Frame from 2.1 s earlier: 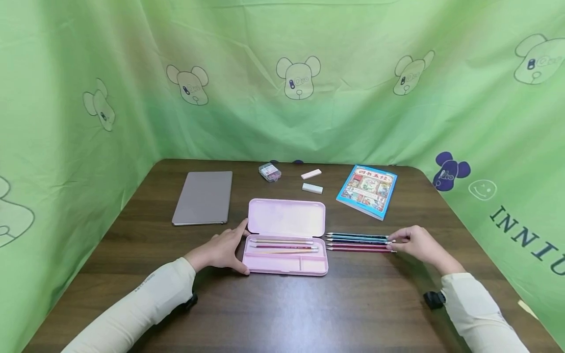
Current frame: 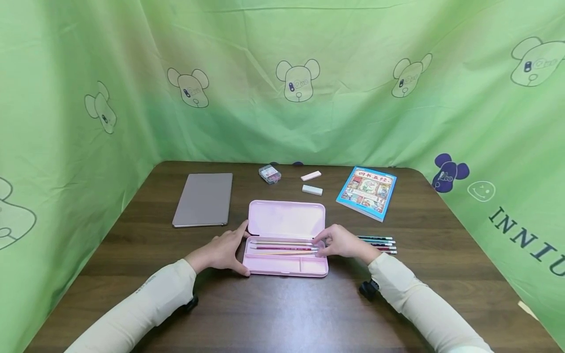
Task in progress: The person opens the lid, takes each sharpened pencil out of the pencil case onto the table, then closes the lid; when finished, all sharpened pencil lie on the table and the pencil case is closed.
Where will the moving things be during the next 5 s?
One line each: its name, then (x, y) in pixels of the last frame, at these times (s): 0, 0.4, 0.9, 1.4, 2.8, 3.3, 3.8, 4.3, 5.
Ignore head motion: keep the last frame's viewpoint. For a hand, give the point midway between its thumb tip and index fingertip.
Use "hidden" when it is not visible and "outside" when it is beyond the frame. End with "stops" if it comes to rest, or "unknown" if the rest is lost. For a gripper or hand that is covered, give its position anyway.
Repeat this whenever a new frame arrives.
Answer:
red pencil: (286, 249) (286, 249) (284, 251) (289, 249) (344, 246) (359, 249) (360, 254) stops
right hand: (318, 253) (318, 256) (319, 257) (321, 254) (377, 253) (397, 259) (396, 258) (380, 248) (349, 246)

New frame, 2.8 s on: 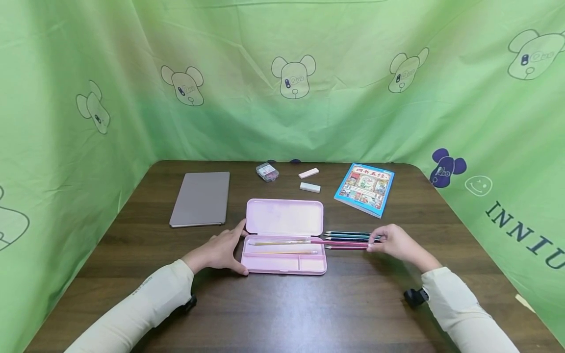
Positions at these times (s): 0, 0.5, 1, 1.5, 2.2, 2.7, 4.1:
red pencil: (343, 243) (357, 247) (359, 251) stops
right hand: (375, 250) (395, 256) (394, 254) (378, 245) (347, 243) (331, 242) (327, 245)

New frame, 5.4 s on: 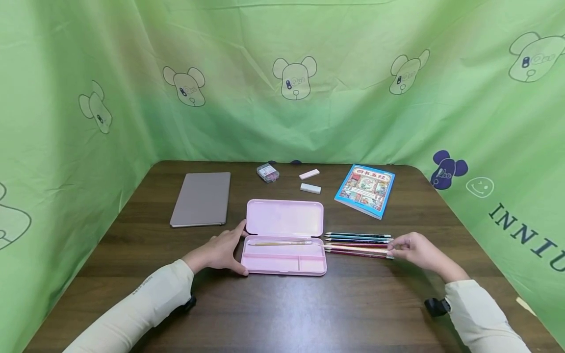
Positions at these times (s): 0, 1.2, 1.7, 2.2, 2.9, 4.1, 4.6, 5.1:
pale yellow pencil: (282, 243) (282, 243) (282, 243) (282, 243) (282, 243) (314, 239) (343, 239) (363, 252)
right hand: (393, 256) (384, 247) (354, 242) (329, 245) (311, 251) (344, 242) (375, 246) (402, 258)

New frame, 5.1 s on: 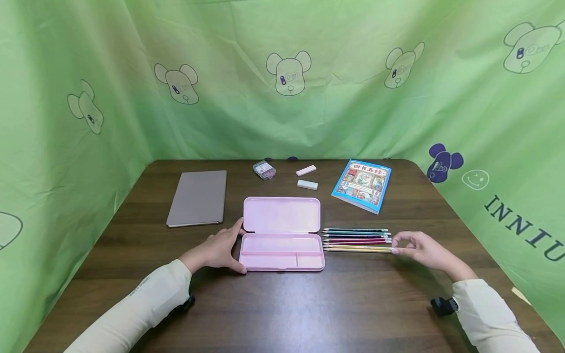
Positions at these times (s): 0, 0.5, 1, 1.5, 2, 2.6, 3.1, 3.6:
pink pencil case: (282, 235) (282, 235) (282, 235) (282, 235) (282, 235) (282, 238) (282, 249) (281, 250)
left hand: (248, 244) (248, 245) (248, 245) (248, 246) (248, 246) (247, 245) (248, 245) (261, 247)
right hand: (399, 253) (395, 257) (380, 243) (351, 234) (329, 216) (326, 217) (317, 243) (307, 253)

